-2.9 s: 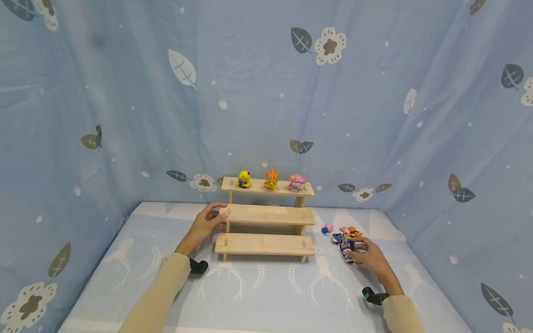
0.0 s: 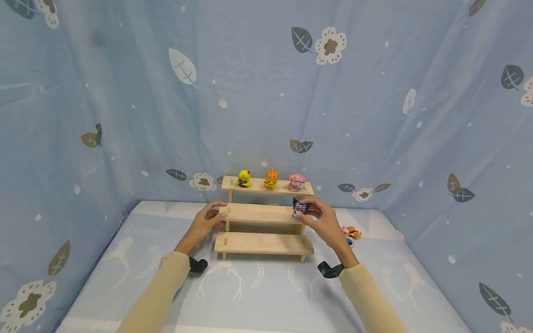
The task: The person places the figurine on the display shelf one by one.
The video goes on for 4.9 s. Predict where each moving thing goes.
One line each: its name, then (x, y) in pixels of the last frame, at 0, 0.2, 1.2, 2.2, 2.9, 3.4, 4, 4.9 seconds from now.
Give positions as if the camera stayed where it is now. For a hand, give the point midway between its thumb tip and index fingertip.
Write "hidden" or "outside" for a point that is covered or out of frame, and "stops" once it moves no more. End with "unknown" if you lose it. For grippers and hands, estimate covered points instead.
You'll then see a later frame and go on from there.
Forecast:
purple figurine with black pointed ears: (299, 209) (289, 208) (257, 206) (240, 207) stops
right hand: (297, 209) (286, 208) (254, 205) (236, 207) (235, 207) (244, 204) (285, 204) (341, 223)

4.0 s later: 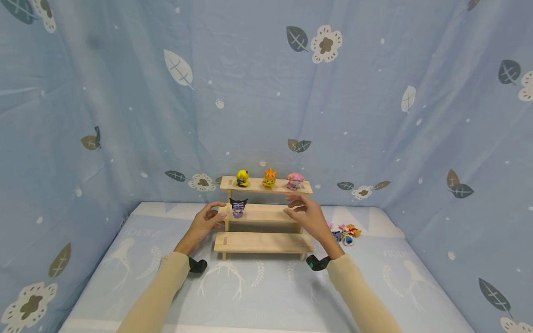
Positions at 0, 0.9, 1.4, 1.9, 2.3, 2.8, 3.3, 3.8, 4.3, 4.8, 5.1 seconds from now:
small dark purple and white figurine: (337, 236) (337, 236) (337, 236) (337, 237) (337, 236) (340, 230) (338, 224) (333, 219) (322, 215) (307, 212) (298, 212)
right hand: (284, 203) (340, 221) (339, 229) (333, 234) (332, 236) (337, 229) (336, 222) (331, 217) (320, 214) (305, 212) (296, 211)

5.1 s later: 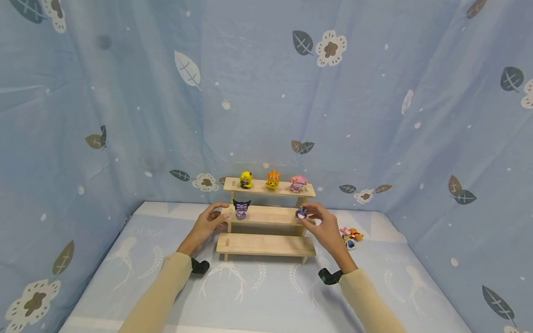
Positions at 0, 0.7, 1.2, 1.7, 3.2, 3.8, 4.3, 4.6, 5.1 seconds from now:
small dark purple and white figurine: (301, 214) (281, 214) (272, 213) stops
right hand: (299, 213) (278, 213) (269, 213) (267, 213) (300, 208) (335, 217) (349, 226) (356, 229) (355, 230)

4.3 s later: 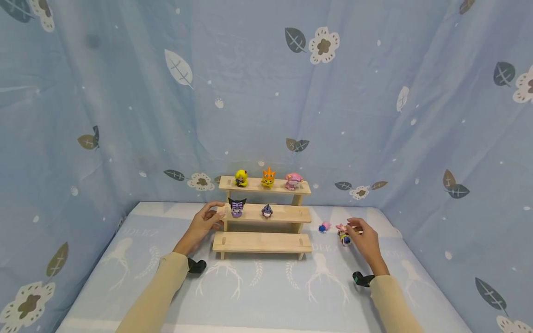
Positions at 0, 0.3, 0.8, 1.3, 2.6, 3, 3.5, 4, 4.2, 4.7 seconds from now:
Winnie the Pooh figurine: (351, 231) (351, 231) (352, 230) (351, 230) (352, 238) (354, 230) (349, 225) (340, 220) (335, 217) (322, 214)
right hand: (345, 223) (352, 226) (351, 227) (349, 230) (349, 233) (351, 226) (346, 222) (337, 217) (332, 215) (319, 211)

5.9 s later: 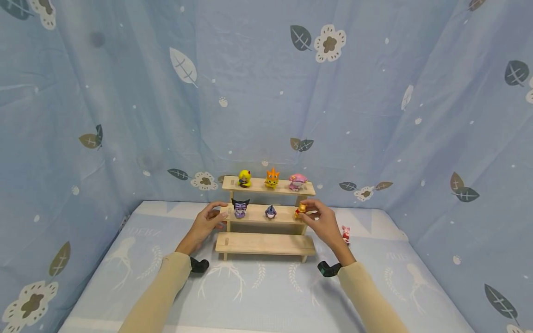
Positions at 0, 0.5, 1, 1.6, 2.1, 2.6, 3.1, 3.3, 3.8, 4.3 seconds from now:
right hand: (297, 209) (293, 210) (294, 210) (313, 210) (331, 219) (344, 232) (342, 237) (342, 238) stops

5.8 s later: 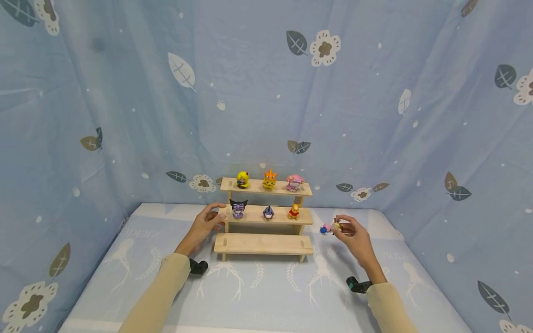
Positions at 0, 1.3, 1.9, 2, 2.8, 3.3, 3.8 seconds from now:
white, yellow and blue figurine: (336, 228) (311, 231) (293, 234) (290, 234) (263, 238) (247, 240) (240, 237)
right hand: (333, 223) (309, 227) (292, 231) (288, 232) (260, 236) (243, 238) (234, 237)

